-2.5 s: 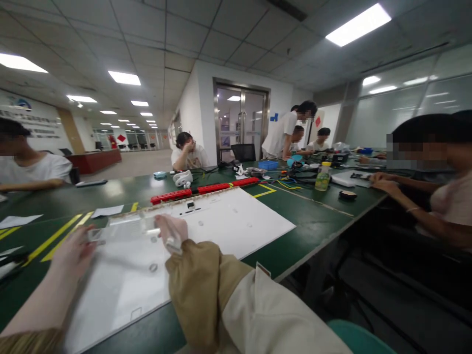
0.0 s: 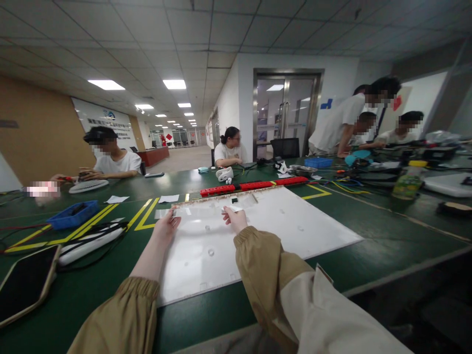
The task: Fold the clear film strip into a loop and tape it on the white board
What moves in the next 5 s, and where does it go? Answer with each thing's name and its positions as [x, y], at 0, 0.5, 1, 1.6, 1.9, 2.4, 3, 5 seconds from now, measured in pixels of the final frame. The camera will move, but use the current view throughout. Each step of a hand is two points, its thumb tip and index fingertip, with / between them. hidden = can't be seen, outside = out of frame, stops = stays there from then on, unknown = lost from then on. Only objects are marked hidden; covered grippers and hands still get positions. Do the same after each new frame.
silvery film strip: [206, 207] [210, 209] [206, 205] [208, 208] [208, 210] [206, 210] [202, 221] [217, 214]
right hand: [225, 207]/[224, 212] [229, 206]/[228, 211] [230, 208]/[228, 204] [226, 209]/[226, 205] [223, 210]/[223, 210] [225, 208]/[224, 209] [213, 215]/[218, 223] [233, 202]/[232, 206]

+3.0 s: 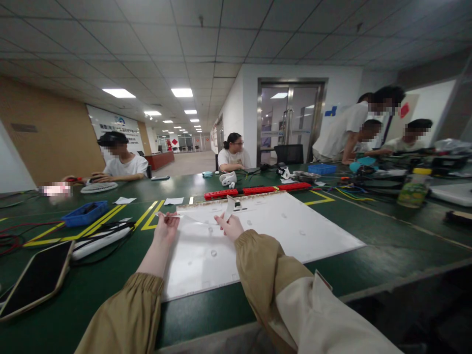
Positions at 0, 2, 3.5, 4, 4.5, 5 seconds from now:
silvery film strip: [206, 222] [220, 216] [235, 208] [240, 208] [239, 208] [235, 199]
right hand: [216, 217]/[220, 225] [236, 205]/[234, 209] [223, 211]/[227, 218] [228, 211]/[230, 219] [226, 211]/[230, 220] [214, 217]/[216, 221]

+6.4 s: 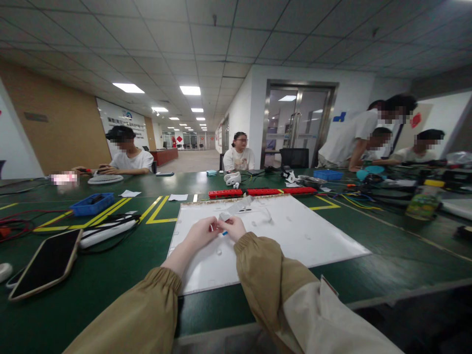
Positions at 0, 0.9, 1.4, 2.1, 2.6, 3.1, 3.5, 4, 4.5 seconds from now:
left hand: [221, 230]/[217, 231] [220, 228]/[217, 229] [217, 218]/[218, 220] [218, 218]/[217, 222] [218, 218]/[215, 223] [220, 221]/[214, 225] [221, 221]/[212, 225] [219, 219]/[219, 228] [210, 217]/[208, 226]
right hand: [216, 221]/[218, 223] [217, 221]/[217, 222] [214, 225]/[216, 228] [215, 227]/[217, 229] [215, 225]/[217, 231] [215, 226]/[218, 232] [215, 227]/[216, 229] [215, 226]/[216, 229] [236, 204]/[237, 202]

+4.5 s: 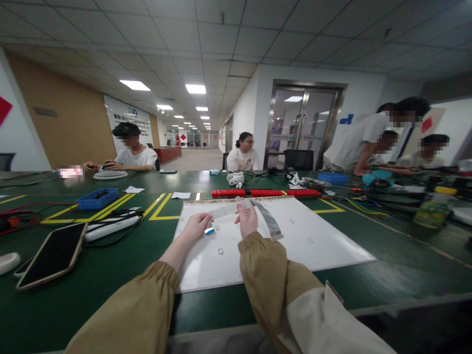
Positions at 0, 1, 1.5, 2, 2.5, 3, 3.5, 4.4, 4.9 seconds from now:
silvery film strip: [239, 206] [224, 213] [221, 211] [215, 213] [217, 216] [218, 215] [219, 214] [217, 210] [220, 209]
left hand: [213, 216]/[211, 225] [223, 225]/[227, 221] [214, 214]/[223, 213] [215, 214]/[218, 215] [215, 215]/[216, 220] stops
right hand: [239, 204]/[240, 203] [231, 212]/[230, 220] [233, 208]/[231, 206] [222, 215]/[220, 218] [218, 222]/[218, 226] [219, 222]/[222, 237] [222, 222]/[221, 224] [227, 215]/[221, 213] [226, 214]/[223, 216]

